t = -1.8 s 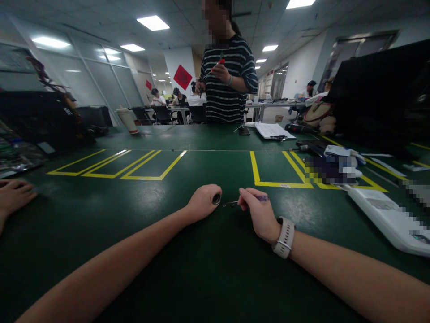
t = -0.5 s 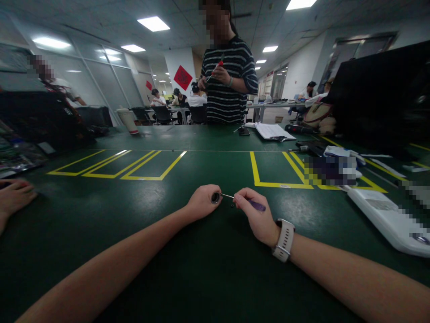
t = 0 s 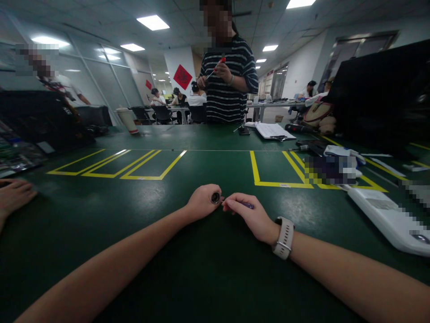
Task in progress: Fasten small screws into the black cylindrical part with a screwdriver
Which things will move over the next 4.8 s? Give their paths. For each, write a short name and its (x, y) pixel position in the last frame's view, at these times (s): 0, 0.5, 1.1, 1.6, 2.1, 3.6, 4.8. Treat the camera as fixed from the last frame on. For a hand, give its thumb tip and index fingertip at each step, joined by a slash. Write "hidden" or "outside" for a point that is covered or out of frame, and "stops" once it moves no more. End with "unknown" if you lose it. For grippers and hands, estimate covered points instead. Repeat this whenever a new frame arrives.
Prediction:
purple-handled screwdriver: (239, 203) (241, 203) (242, 202) (237, 199) (241, 203) (247, 194) (214, 218)
left hand: (222, 200)/(218, 201) (219, 201)/(219, 202) (218, 199)/(219, 201) (219, 200)/(220, 202) (219, 200)/(219, 202) (223, 199)/(218, 200) (201, 174)/(204, 178)
right hand: (228, 201)/(225, 211) (230, 199)/(228, 209) (233, 197)/(229, 208) (236, 192)/(232, 199) (232, 198)/(229, 210) (246, 188)/(244, 196) (214, 219)/(204, 219)

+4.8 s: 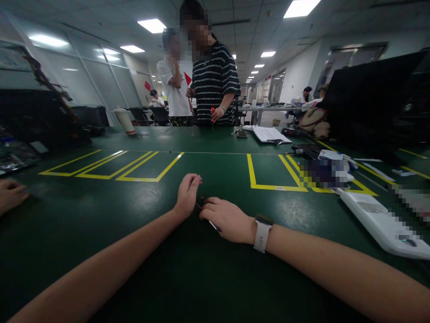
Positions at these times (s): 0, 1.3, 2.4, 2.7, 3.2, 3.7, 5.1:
purple-handled screwdriver: (210, 221) (263, 167) (281, 148) (286, 143) (225, 190) (244, 197) (239, 207)
black cylindrical part: (203, 202) hidden (262, 171) stops
black cylindrical part: hidden hidden hidden (282, 133) (218, 198) (211, 201) (212, 204)
left hand: (198, 177)/(201, 181) (210, 183)/(210, 187) (213, 181)/(215, 187) (217, 189)/(216, 188) (223, 209)/(225, 190) (222, 205)/(216, 201) (223, 206)/(217, 208)
right hand: (210, 222)/(200, 222) (259, 168)/(255, 166) unknown

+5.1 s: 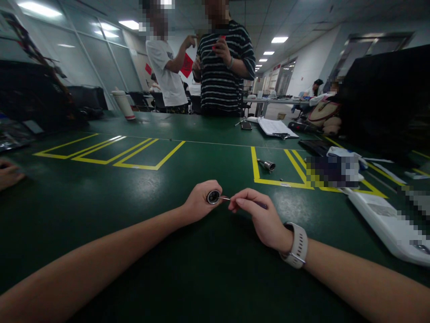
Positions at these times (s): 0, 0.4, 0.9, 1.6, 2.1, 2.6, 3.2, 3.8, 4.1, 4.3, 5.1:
right hand: (238, 200)/(233, 202) (240, 197)/(234, 199) (237, 201)/(231, 205) (239, 201)/(233, 205) (238, 198)/(232, 200) (238, 196)/(234, 198) (239, 195)/(234, 196) (243, 196)/(241, 199) (242, 195)/(239, 197) (234, 206)/(228, 211) (244, 200)/(240, 205)

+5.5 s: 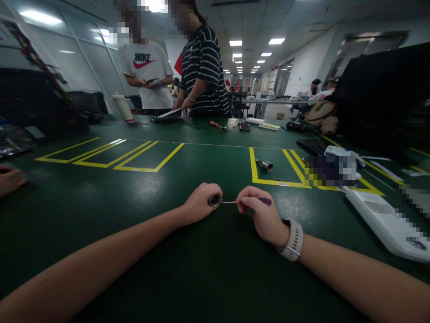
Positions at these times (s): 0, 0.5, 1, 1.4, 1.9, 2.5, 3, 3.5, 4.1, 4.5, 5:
purple-handled screwdriver: (247, 202) (245, 204) (241, 200) (242, 208) (242, 199) (239, 199) (244, 206) (242, 200) (244, 200) (244, 201) (245, 204)
right hand: (240, 199)/(237, 205) (235, 200)/(230, 208) (238, 195)/(232, 202) (233, 202)/(229, 212) (239, 194)/(234, 201) (239, 194)/(235, 200) (235, 201)/(231, 210) (238, 195)/(234, 202) (243, 195)/(242, 203) (237, 196)/(234, 203) (236, 198)/(231, 208)

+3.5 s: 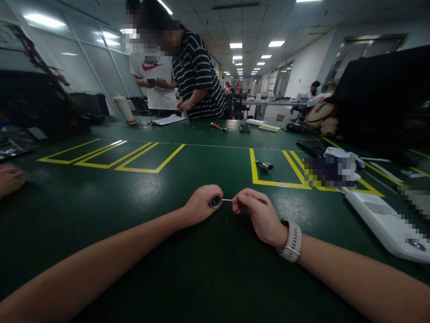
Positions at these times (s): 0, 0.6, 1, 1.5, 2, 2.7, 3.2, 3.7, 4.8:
right hand: (239, 196)/(234, 203) (244, 195)/(242, 204) (238, 196)/(234, 204) (237, 199)/(231, 208) (239, 195)/(235, 202) (239, 196)/(236, 204) (239, 196)/(235, 205) (240, 196)/(237, 205) (237, 190)/(242, 206)

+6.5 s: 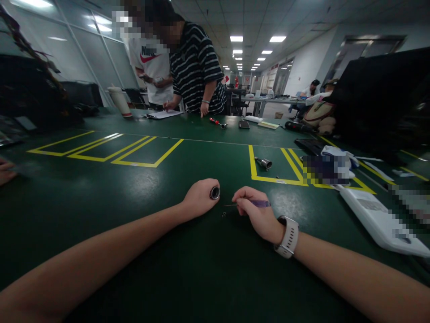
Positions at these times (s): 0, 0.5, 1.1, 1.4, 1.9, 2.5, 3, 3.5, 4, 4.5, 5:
purple-handled screwdriver: (250, 205) (234, 203) (225, 220) (221, 212) (252, 198) (252, 200) (251, 229) (243, 234) (243, 234) (250, 204) (248, 209)
black cylindrical part: (214, 193) (204, 181) (203, 176) (182, 169) (193, 183) (200, 188) (208, 196) (212, 205) (210, 207) (205, 196) (206, 196)
left hand: (217, 195)/(216, 196) (214, 180)/(208, 181) (218, 177)/(206, 176) (203, 166)/(194, 171) (196, 188)/(198, 175) (203, 194)/(205, 180) (213, 202)/(214, 187) (218, 208)/(222, 196) (216, 205)/(221, 197) (211, 198)/(208, 186) (212, 198)/(208, 188)
right hand: (237, 199)/(233, 202) (224, 214)/(218, 206) (228, 226)/(218, 227) (222, 217)/(213, 214) (244, 191)/(241, 204) (241, 194)/(239, 207) (238, 227)/(227, 221) (231, 233)/(219, 228) (232, 232)/(220, 229) (242, 198)/(236, 207) (239, 203)/(234, 213)

